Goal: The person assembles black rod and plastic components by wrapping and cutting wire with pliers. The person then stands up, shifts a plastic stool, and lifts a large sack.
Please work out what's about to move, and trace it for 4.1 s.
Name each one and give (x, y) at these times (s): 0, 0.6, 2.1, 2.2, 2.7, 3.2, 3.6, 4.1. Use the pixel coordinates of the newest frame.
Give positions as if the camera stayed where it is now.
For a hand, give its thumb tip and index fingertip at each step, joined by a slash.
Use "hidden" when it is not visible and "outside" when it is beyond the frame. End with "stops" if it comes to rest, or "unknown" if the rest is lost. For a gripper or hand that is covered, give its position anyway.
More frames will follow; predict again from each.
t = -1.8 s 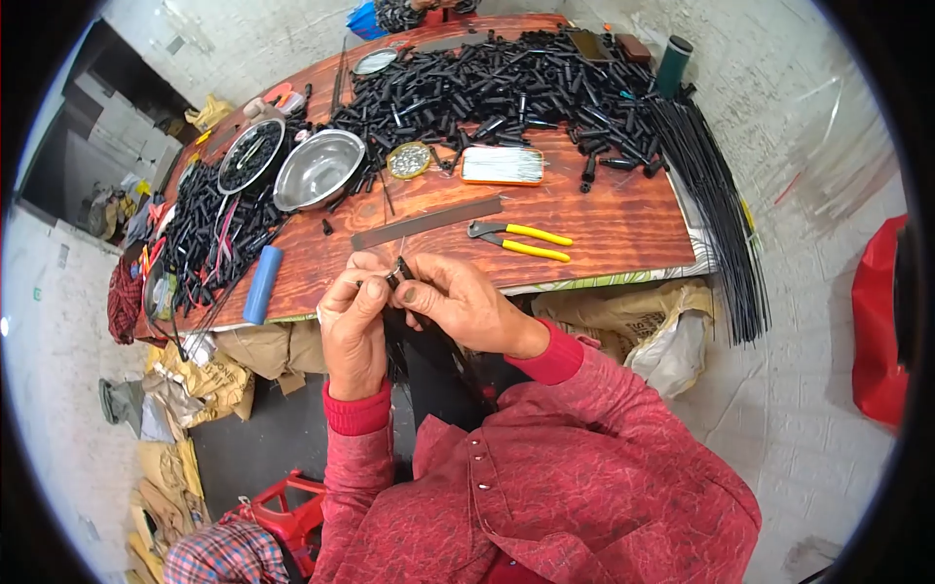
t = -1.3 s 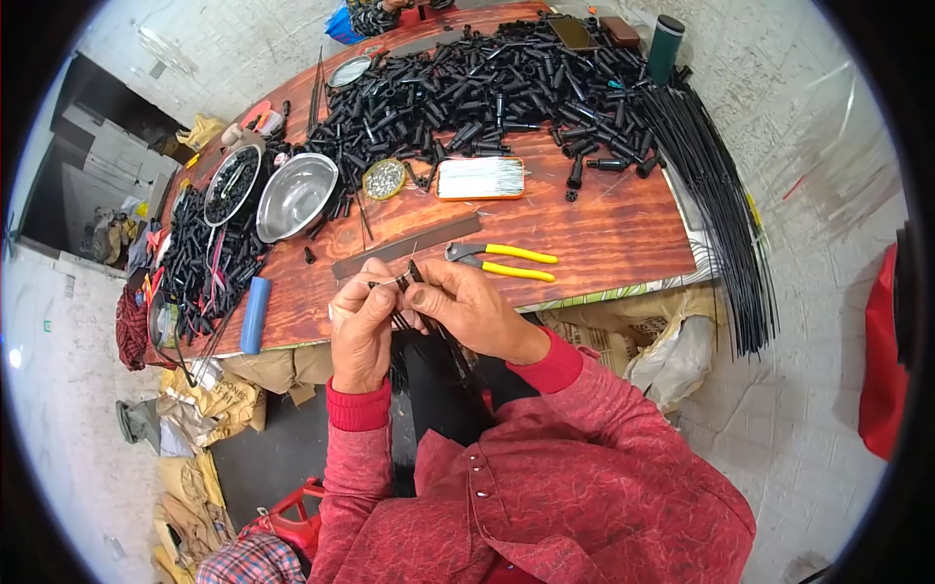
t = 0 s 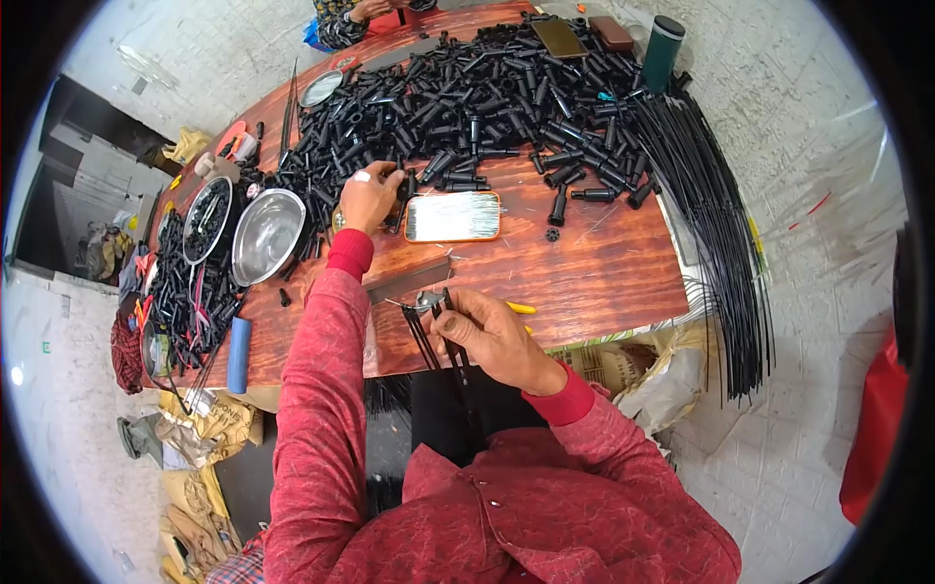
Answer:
bundle of black rods strung on wire: (450, 350) (449, 360) (491, 374) (481, 380) (418, 432) (375, 452) (369, 447) (364, 460)
black plastic cylindrical hub: hidden (399, 178) (513, 227) (477, 244) (379, 351) (326, 392) (330, 387) (319, 409)
left hand: (395, 174)/(389, 165) (399, 189)/(395, 173) (504, 223)/(517, 210) (459, 244)/(478, 225) (354, 356)/(384, 327) (300, 384)/(338, 374) (313, 373)/(336, 368) (303, 396)/(324, 393)
right hand: (438, 315)/(431, 324) (439, 317)/(438, 335) (480, 337)/(474, 348) (475, 340)/(461, 345) (400, 394)/(407, 399) (350, 420)/(360, 416) (343, 414)/(352, 409) (333, 424)/(342, 425)

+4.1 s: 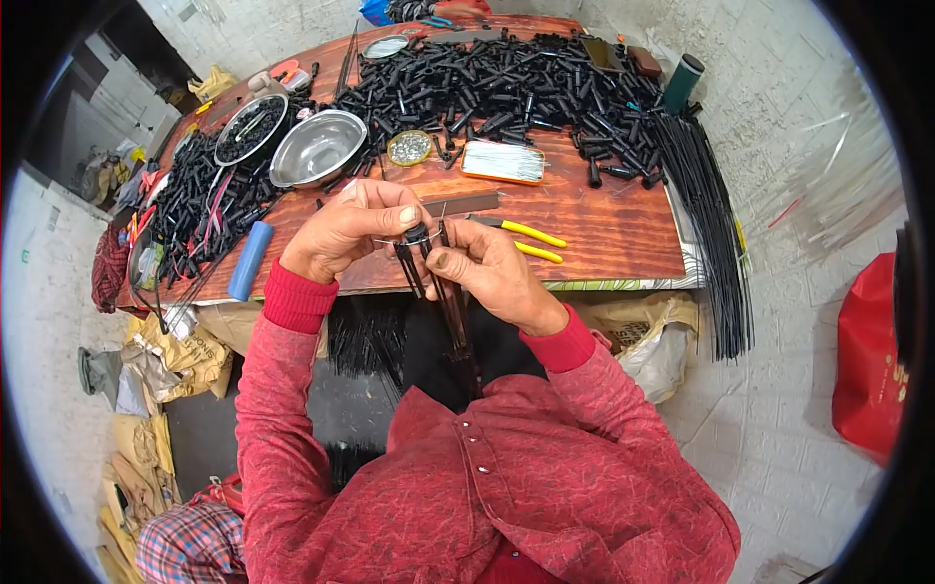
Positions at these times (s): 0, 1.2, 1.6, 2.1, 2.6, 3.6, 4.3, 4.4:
bundle of black rods strung on wire: (444, 298) (448, 293) (453, 296) (449, 302) (447, 303) (435, 291) (428, 279) (427, 278)
black plastic cylindrical hub: (416, 234) (427, 227) (433, 230) (432, 233) (434, 235) (398, 217) (400, 225) (402, 224)
left hand: (414, 208)/(423, 223) (422, 250)/(427, 214) (422, 256)/(429, 217) (424, 252)/(432, 218) (420, 253)/(434, 220) (404, 234)/(401, 198) stops
right hand: (430, 248)/(427, 261) (437, 244)/(430, 246) (444, 245)/(438, 252) (445, 248)/(440, 255) (445, 248)/(446, 259) (414, 237)/(419, 238) (412, 254)/(426, 263) (412, 252)/(426, 262)

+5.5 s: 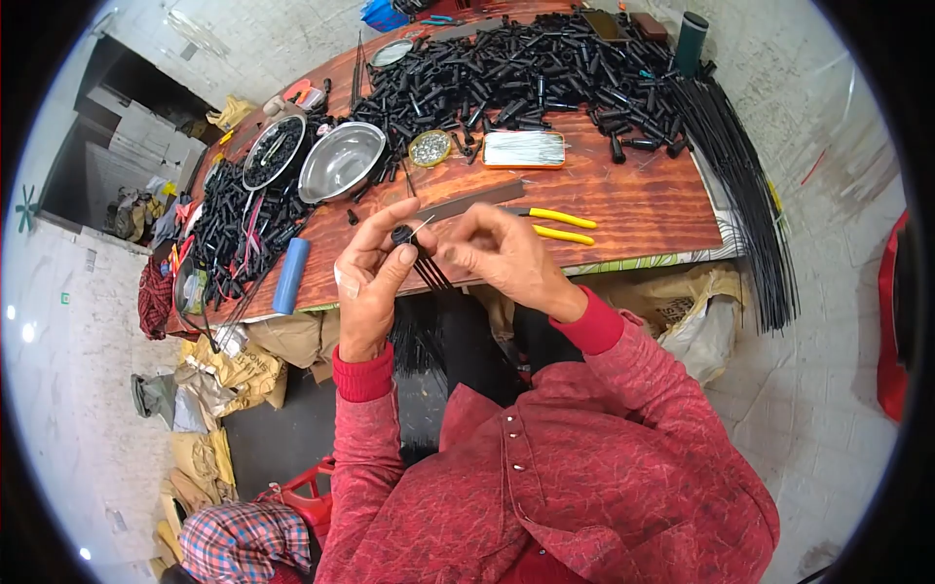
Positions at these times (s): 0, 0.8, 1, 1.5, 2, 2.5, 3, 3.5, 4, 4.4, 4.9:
bundle of black rods strung on wire: (438, 282) (448, 285) (452, 281) (456, 285) (475, 305) (465, 305) (454, 305) (458, 304) (460, 304) (458, 304) (449, 306)
black plastic cylindrical hub: (403, 237) (409, 221) (417, 224) (423, 223) (441, 225) (432, 225) (422, 230) (426, 230) (430, 227) (425, 225) (408, 228)
yellow-handled pliers: (544, 223) (544, 223) (544, 223) (544, 223) (532, 222) (543, 229) (507, 235) (510, 235) (507, 233) (505, 233) (479, 247)
left hand: (420, 248)/(413, 203) (423, 224)/(417, 200) (431, 225)/(428, 202) (435, 227)/(444, 212) (446, 233)/(462, 229) (436, 227)/(449, 183) (429, 234)/(443, 200) (438, 234)/(454, 207) (442, 231)/(457, 207) (432, 230)/(454, 210) (410, 235)/(430, 208)
right hand: (444, 256)/(453, 248) (427, 226)/(435, 220) (440, 206)/(447, 194) (460, 227)/(464, 219) (557, 245)/(562, 227) (563, 257)/(560, 271) (568, 247)/(529, 229) (551, 263)/(521, 249) (536, 261)/(536, 234) (529, 261)/(530, 240) (500, 263)/(494, 263)

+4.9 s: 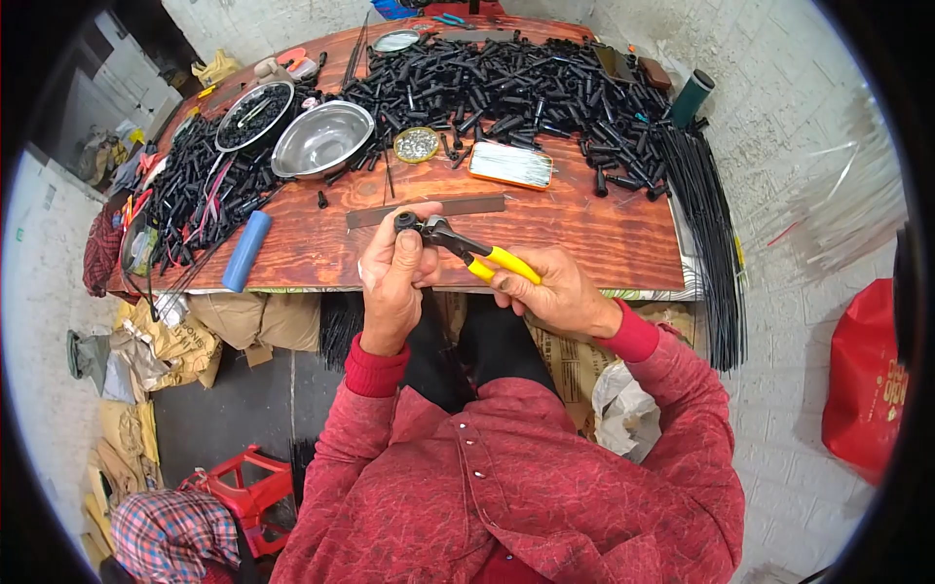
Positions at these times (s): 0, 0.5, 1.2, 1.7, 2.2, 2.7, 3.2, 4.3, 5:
bundle of black rods strung on wire: (435, 312) (428, 314) (435, 318) (439, 327) (452, 334) (446, 334) (439, 321) (402, 286) (372, 267)
black plastic cylindrical hub: (406, 223) (406, 228) (413, 228) (419, 234) (438, 240) (427, 244) (411, 233) (362, 221) (346, 209)
yellow-handled pliers: (482, 257) (491, 257) (501, 252) (508, 269) (528, 271) (517, 278) (510, 283) (445, 147) (406, 139)
left hand: (409, 231)/(431, 207) (414, 234)/(431, 205) (419, 235)/(437, 203) (424, 243)/(442, 207) (445, 249)/(464, 210) (427, 253)/(454, 214) (395, 234)/(433, 203) (349, 228)/(385, 198) (338, 212)/(365, 191)
right hand: (492, 276)/(482, 274) (507, 299)/(519, 263) (527, 290)/(532, 242) (536, 311)/(524, 299) (561, 283)/(525, 280) (541, 292)/(521, 303) (531, 298)/(493, 287) (455, 163)/(465, 159) (425, 147)/(427, 140)

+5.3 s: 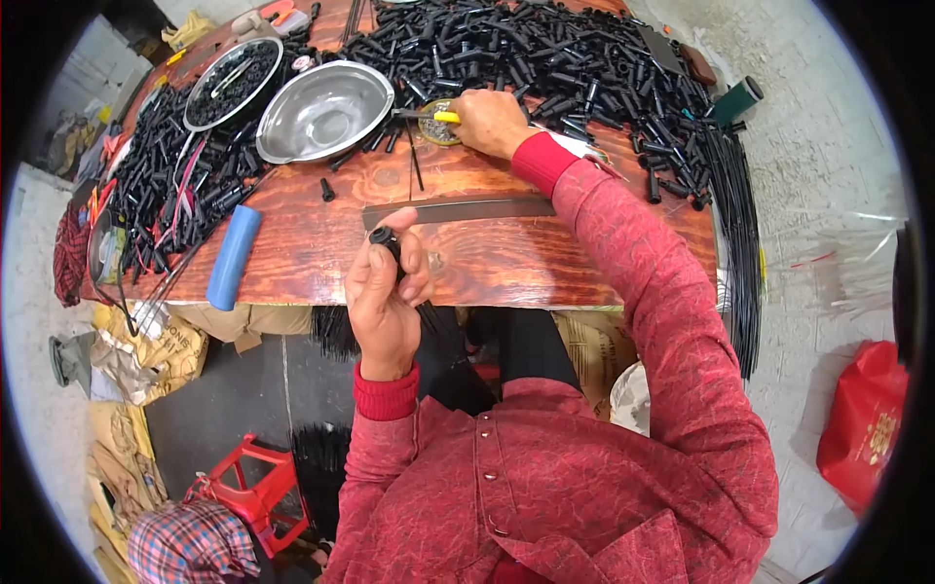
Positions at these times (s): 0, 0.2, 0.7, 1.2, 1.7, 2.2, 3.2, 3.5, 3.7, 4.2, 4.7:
bundle of black rods strung on wire: (428, 315) (424, 315) (430, 312) (458, 330) (508, 398) (533, 424) (529, 410) (531, 412) (545, 415) stops
black plastic cylindrical hub: (384, 239) (383, 238) (386, 234) (420, 245) (463, 303) (500, 342) (492, 323) (498, 325) (523, 323) (525, 323) (519, 317)
yellow-handled pliers: (435, 117) (432, 114) (439, 100) (499, 122) (592, 225) (599, 393) (608, 294) (595, 287) (619, 285) (614, 282) (613, 280)
left hand: (374, 248)/(406, 210) (373, 247)/(403, 209) (376, 243)/(407, 206) (411, 251)/(442, 211) (495, 301)/(507, 277) (535, 357)/(538, 324) (534, 321)/(538, 313) (541, 329)/(535, 315) (516, 330)/(543, 280) (508, 330)/(544, 276) (509, 326)/(535, 268)
right hand: (456, 126)/(463, 119) (453, 123)/(452, 112) (449, 117)/(450, 104) (484, 123)/(473, 128) (552, 284)/(542, 271) (601, 391)/(626, 370) (576, 342)/(565, 304) (572, 325)/(560, 291) (581, 330)/(570, 335) (574, 326)/(559, 331) (572, 318)/(558, 331)

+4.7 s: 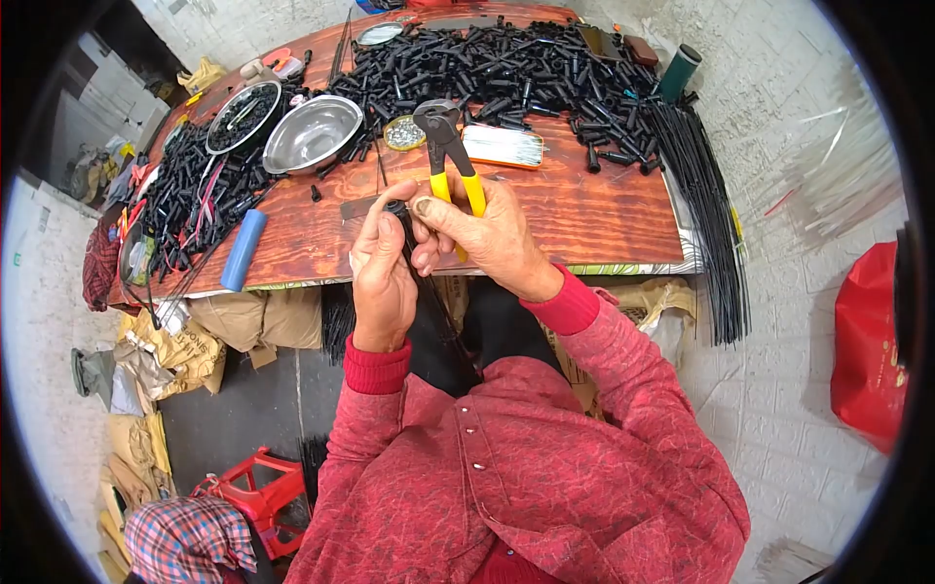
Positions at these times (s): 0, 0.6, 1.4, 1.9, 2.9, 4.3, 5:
bundle of black rods strung on wire: (434, 296) (431, 291) (423, 294) (420, 301) (422, 299) (409, 296) (417, 306)
black plastic cylindrical hub: (396, 213) (394, 208) (382, 210) (381, 213) (380, 209) (365, 206) (372, 215)
yellow-handled pliers: (453, 172) (446, 172) (470, 221) (467, 223) (463, 202) (444, 207) (453, 201)
left hand: (381, 212)/(409, 183) (382, 208)/(406, 180) (380, 209)/(409, 191) (374, 215)/(409, 192) (382, 210)/(407, 187) (365, 208)/(384, 183) (359, 218)/(399, 199)
right hand: (423, 200)/(423, 218) (417, 202)/(414, 207) (469, 239)/(492, 231) (468, 240)/(482, 258) (474, 221)/(491, 223) (451, 222)/(468, 212) (470, 222)/(484, 206)

